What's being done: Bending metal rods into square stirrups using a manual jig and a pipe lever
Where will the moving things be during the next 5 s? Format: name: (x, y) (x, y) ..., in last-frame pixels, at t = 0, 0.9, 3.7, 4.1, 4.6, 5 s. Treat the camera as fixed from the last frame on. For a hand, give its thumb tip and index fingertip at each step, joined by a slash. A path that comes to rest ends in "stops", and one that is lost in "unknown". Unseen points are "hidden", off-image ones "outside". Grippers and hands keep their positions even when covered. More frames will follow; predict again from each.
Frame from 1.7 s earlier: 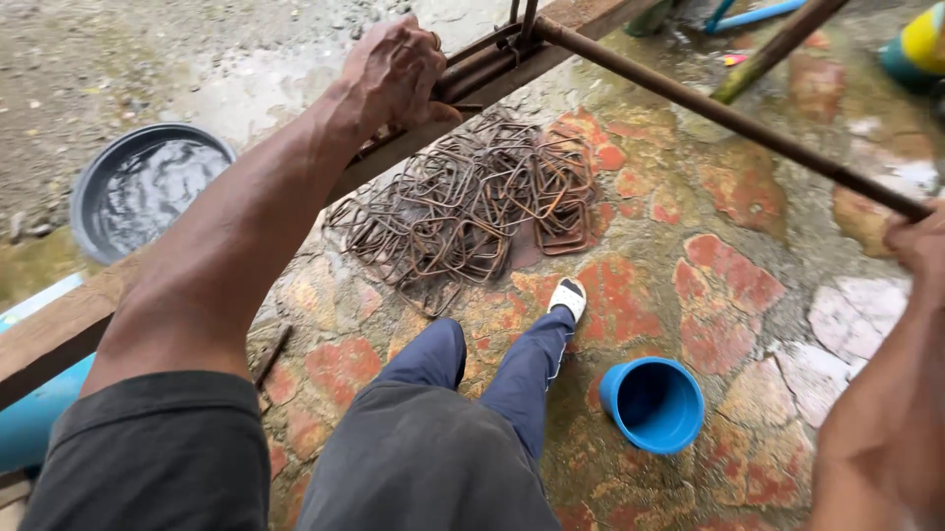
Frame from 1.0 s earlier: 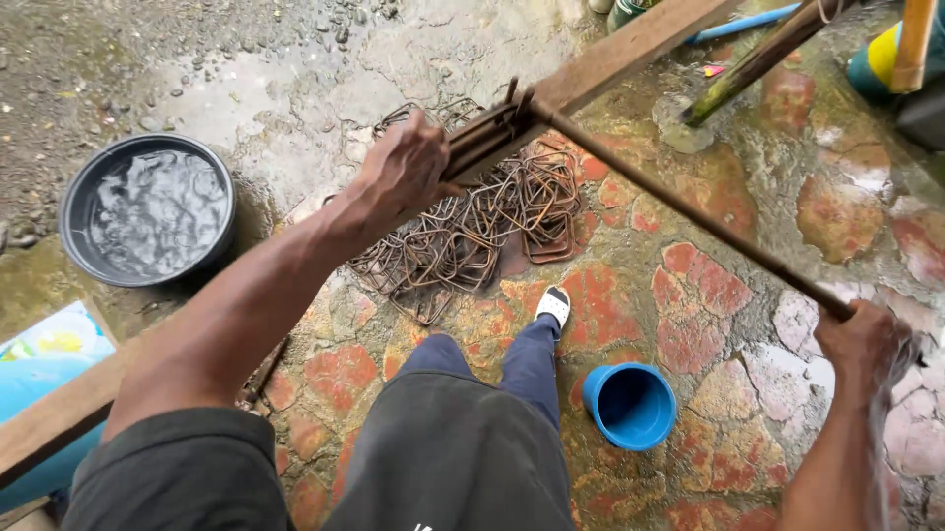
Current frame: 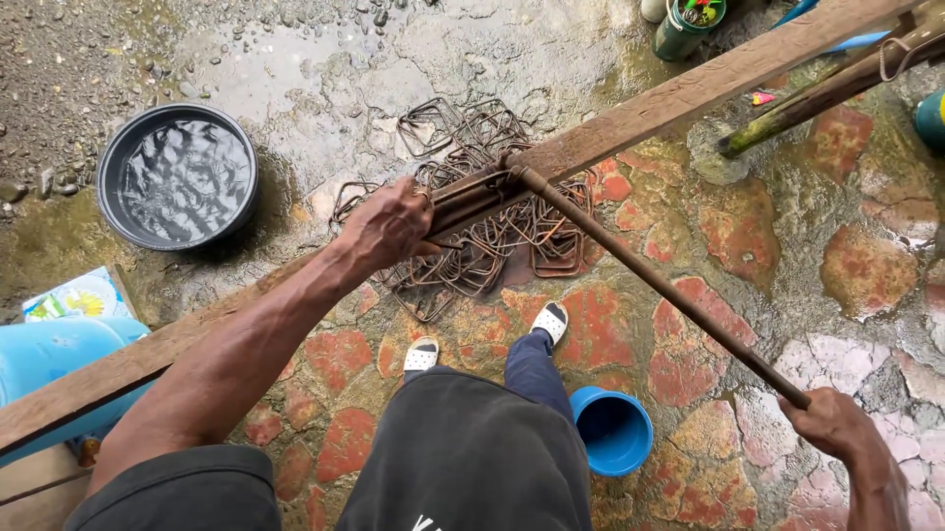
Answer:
long rusty metal pipe lever: (691, 310) (663, 334) hidden hidden hidden hidden
left hand: (441, 259)/(408, 217) (431, 259)/(402, 213) (430, 192)/(404, 212) (425, 185)/(402, 208) (423, 186)/(404, 206) (398, 217)/(367, 185)
right hand: (780, 402)/(789, 427) (732, 436)/(744, 432) unknown

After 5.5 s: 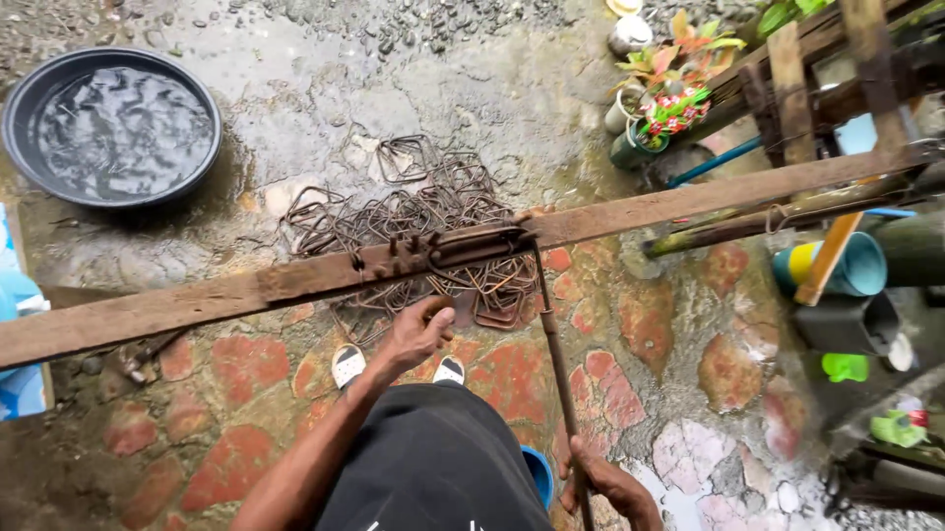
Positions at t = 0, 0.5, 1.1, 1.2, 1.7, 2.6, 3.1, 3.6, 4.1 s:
long rusty metal pipe lever: (569, 417) (630, 434) (655, 408) (642, 393) (747, 265) (679, 197) (670, 201) (660, 201) (655, 199)
bent rusty steel rod: (484, 233) (478, 232) (450, 209) (427, 218) (459, 239) stops
left hand: (451, 311)/(452, 304) (442, 283)/(459, 283) (289, 259)/(384, 258) (334, 269)/(391, 266) (386, 305)/(397, 281) (434, 303)/(422, 275) (431, 304)/(430, 281) (430, 302)/(449, 295) (445, 344)/(450, 329)
right hand: (572, 438)/(561, 478) (636, 489)/(650, 492) (712, 494)/(725, 491) (696, 461)/(710, 463) (749, 281)/(755, 257) (698, 206)/(700, 189) (675, 205)/(667, 195) (659, 208)/(648, 196) (672, 208)/(667, 186)

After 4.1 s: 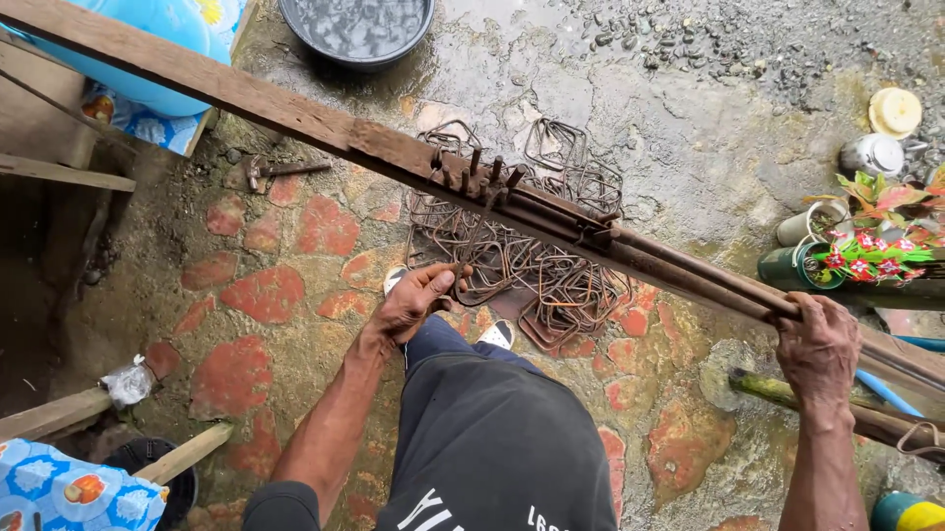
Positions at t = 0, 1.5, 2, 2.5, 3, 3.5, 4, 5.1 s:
long rusty metal pipe lever: (768, 299) (468, 443) (523, 478) (503, 446) (490, 448) (538, 388) (520, 404) (489, 444)
bent rusty steel rod: (539, 202) (571, 204) (568, 200) (566, 199) (551, 201) (561, 193) (556, 196) (550, 194)
left hand: (454, 279)/(470, 275) (518, 158)/(534, 168) (506, 182)/(503, 183) (516, 180)/(493, 176) (504, 185)/(495, 180) (490, 191)/(487, 184) (484, 190)/(496, 178) (501, 189)/(532, 188)
right hand: (780, 321)/(790, 294) (422, 508)/(423, 512) outside (470, 505)/(481, 516) (462, 517)/(458, 527) (532, 417)/(509, 444) (536, 408)/(494, 433) (455, 489)/(453, 503)

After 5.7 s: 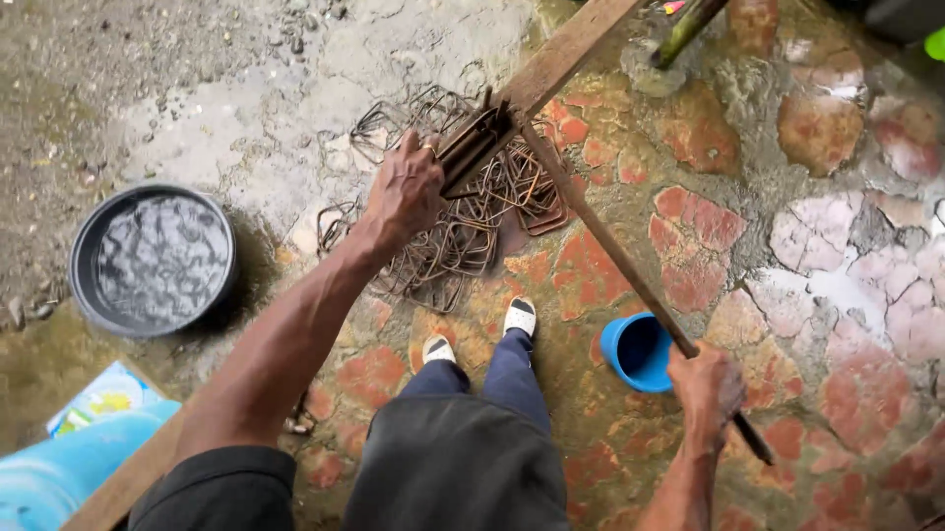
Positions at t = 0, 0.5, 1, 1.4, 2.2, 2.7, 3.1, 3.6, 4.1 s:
long rusty metal pipe lever: (648, 296) (677, 343) (700, 380) (745, 415) (745, 433) (812, 474) (855, 476) (767, 407) (690, 333)
bent rusty steel rod: (470, 130) (463, 135) (473, 126) (476, 124) (552, 198) (813, 367) (867, 417) (661, 258) (461, 115)
left hand: (457, 195)/(438, 172) (441, 186)/(434, 164) (439, 182)/(427, 184) (436, 191)/(426, 161) (538, 297)/(537, 284) outside outside (578, 502)/(555, 511) (461, 404)/(448, 404)

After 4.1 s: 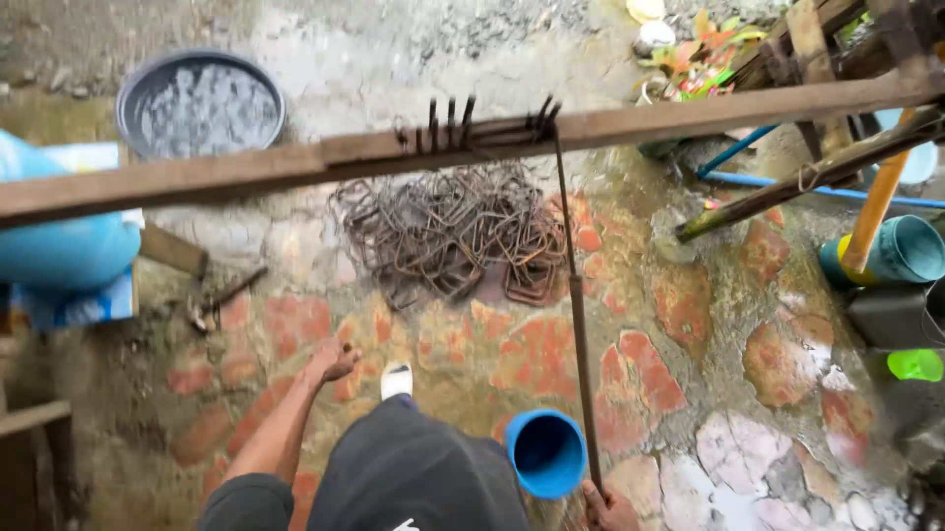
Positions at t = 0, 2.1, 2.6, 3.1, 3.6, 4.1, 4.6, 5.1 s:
long rusty metal pipe lever: (586, 406) (552, 235) outside (512, 130) (560, 263) (565, 306) (565, 301) (567, 298)
bent rusty steel rod: (514, 127) (504, 143) outside (472, 64) (496, 147) (500, 133) stops
left hand: (363, 350)/(351, 349) (493, 113)/(502, 123) unknown
right hand: (584, 479)/(592, 506) (533, 253)/(535, 266) (80, 75)/(79, 98) (322, 173)/(336, 198) (544, 266)/(542, 280) (551, 306)/(549, 319) (551, 299)/(548, 314) (550, 298)/(548, 314)

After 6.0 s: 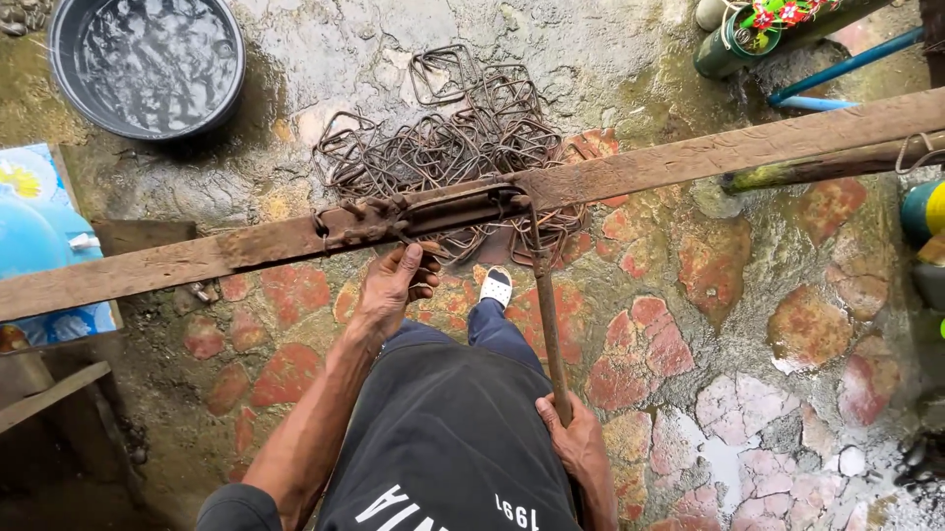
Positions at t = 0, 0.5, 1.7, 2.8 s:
long rusty metal pipe lever: (563, 401) (557, 412) (544, 397) (543, 395)
right hand: (540, 400)/(543, 411) (534, 403)/(537, 413) (524, 408)/(524, 412) (524, 406)/(524, 408)

